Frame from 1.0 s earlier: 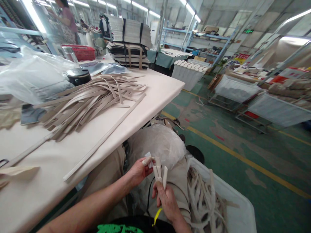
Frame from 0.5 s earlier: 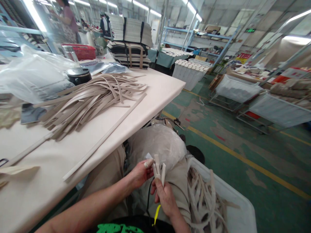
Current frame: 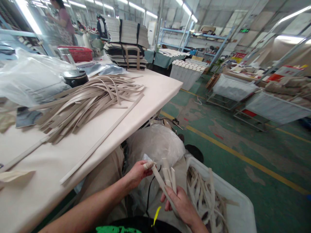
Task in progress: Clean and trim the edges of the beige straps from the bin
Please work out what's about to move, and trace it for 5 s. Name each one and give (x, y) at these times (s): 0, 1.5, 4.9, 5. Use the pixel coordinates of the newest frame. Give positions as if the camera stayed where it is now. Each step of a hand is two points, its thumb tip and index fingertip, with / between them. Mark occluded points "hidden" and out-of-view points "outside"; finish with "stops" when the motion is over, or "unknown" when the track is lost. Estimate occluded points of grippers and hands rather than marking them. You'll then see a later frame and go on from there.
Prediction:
bunch of beige straps: (168, 183) (171, 180) (153, 170) (154, 171)
clear plastic sleeve: (147, 159) (140, 154) stops
left hand: (154, 163)/(155, 166) (161, 178)/(169, 184) (146, 158)/(147, 160) (147, 159)/(148, 161)

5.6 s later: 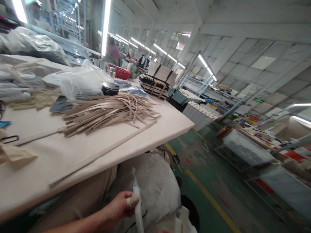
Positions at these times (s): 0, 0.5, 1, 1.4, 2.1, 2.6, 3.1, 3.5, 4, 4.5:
bunch of beige straps: (140, 221) (144, 225) (144, 221) (141, 223) (140, 227) (139, 227) (140, 228) (139, 223) outside (139, 228)
clear plastic sleeve: (136, 188) (137, 192) (138, 194) (136, 192) (136, 193) (136, 206) (135, 206) (137, 204) (134, 209) (137, 213)
left hand: (141, 200)/(139, 204) (142, 207)/(138, 214) (141, 206)/(138, 213) (139, 203)/(140, 208) (138, 202)/(137, 204) (138, 198)/(138, 199) (138, 201)/(137, 205) (140, 210)/(138, 223) (138, 199)/(137, 203) (141, 214)/(143, 217)

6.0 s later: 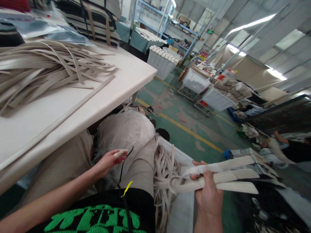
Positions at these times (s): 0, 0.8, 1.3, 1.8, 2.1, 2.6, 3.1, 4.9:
bunch of beige straps: (211, 179) (198, 171) (174, 165) (148, 164) (144, 163) (136, 168) (139, 167) (122, 168)
clear plastic sleeve: (192, 171) (126, 132) (121, 127) (114, 127) (113, 129) (112, 130) (112, 131) (79, 92)
left hand: (125, 151)/(128, 152) (137, 144)/(136, 144) (131, 139)/(130, 138) (122, 137)/(122, 134) (120, 136)/(120, 135) (120, 137)/(119, 135) (118, 134)/(118, 134) (96, 114)/(100, 112)
right hand: (203, 168)/(200, 164) (208, 162)/(201, 159) (177, 158)/(171, 157) (148, 158)/(144, 160) (140, 161)/(140, 163) (130, 168)/(132, 166) (136, 162)/(133, 165) unknown

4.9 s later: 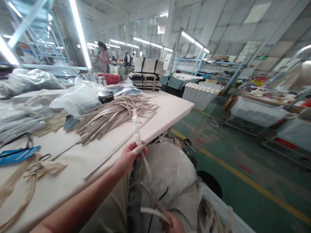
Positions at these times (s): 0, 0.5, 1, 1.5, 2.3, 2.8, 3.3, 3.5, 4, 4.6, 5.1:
bunch of beige straps: (159, 212) (207, 208) (209, 206) outside hidden hidden outside outside outside outside (173, 188)
clear plastic sleeve: (137, 129) (177, 212) (179, 217) (213, 226) outside outside hidden hidden hidden hidden hidden
clear plastic sleeve: hidden hidden hidden hidden hidden hidden hidden hidden hidden (155, 191) (161, 196)

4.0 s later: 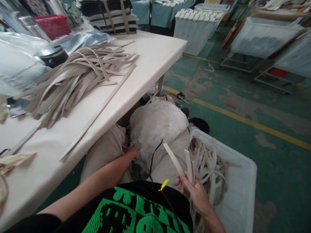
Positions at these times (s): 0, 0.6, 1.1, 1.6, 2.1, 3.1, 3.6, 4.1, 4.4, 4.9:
bunch of beige straps: (187, 175) (194, 166) (164, 141) (188, 115) (171, 119) (184, 116) (196, 114) (193, 116) (199, 118) (203, 116)
clear plastic sleeve: hidden (151, 145) (153, 150) (165, 134) (157, 137) (161, 128) (168, 132) (168, 133) (168, 131) (172, 142)
right hand: (182, 174)/(178, 178) (187, 163)/(183, 167) (157, 143)/(154, 146) (180, 112)/(180, 115) (167, 119)/(167, 123) (174, 116)/(175, 119) (188, 113)/(188, 116) (186, 114)/(186, 117) (192, 115)/(192, 117) (196, 114)/(195, 116)

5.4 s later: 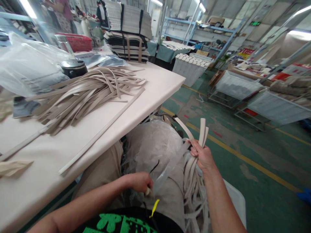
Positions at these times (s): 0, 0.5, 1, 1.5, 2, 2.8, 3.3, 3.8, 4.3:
bunch of beige straps: (198, 144) (201, 163) (173, 190) (173, 191) (174, 192) (173, 191) (173, 192) (168, 189) (160, 179)
clear plastic sleeve: (171, 166) (148, 156) (143, 151) (144, 152) (145, 153) (145, 154) (145, 154) (144, 153) (146, 151)
left hand: (152, 197)/(150, 198) (150, 151)/(149, 156) (147, 149)/(147, 154) (148, 150)/(148, 155) (147, 149)/(148, 154) (147, 150)/(147, 153) (147, 150)/(147, 153) (148, 152)/(148, 154) (155, 161)/(154, 163)
right hand: (192, 140)/(190, 141) (195, 160)/(194, 160) (172, 195)/(173, 205) (173, 193)/(174, 205) (175, 195)/(174, 207) (171, 192)/(170, 204) (171, 193)/(170, 205) (168, 193)/(168, 204) (160, 183)/(159, 192)

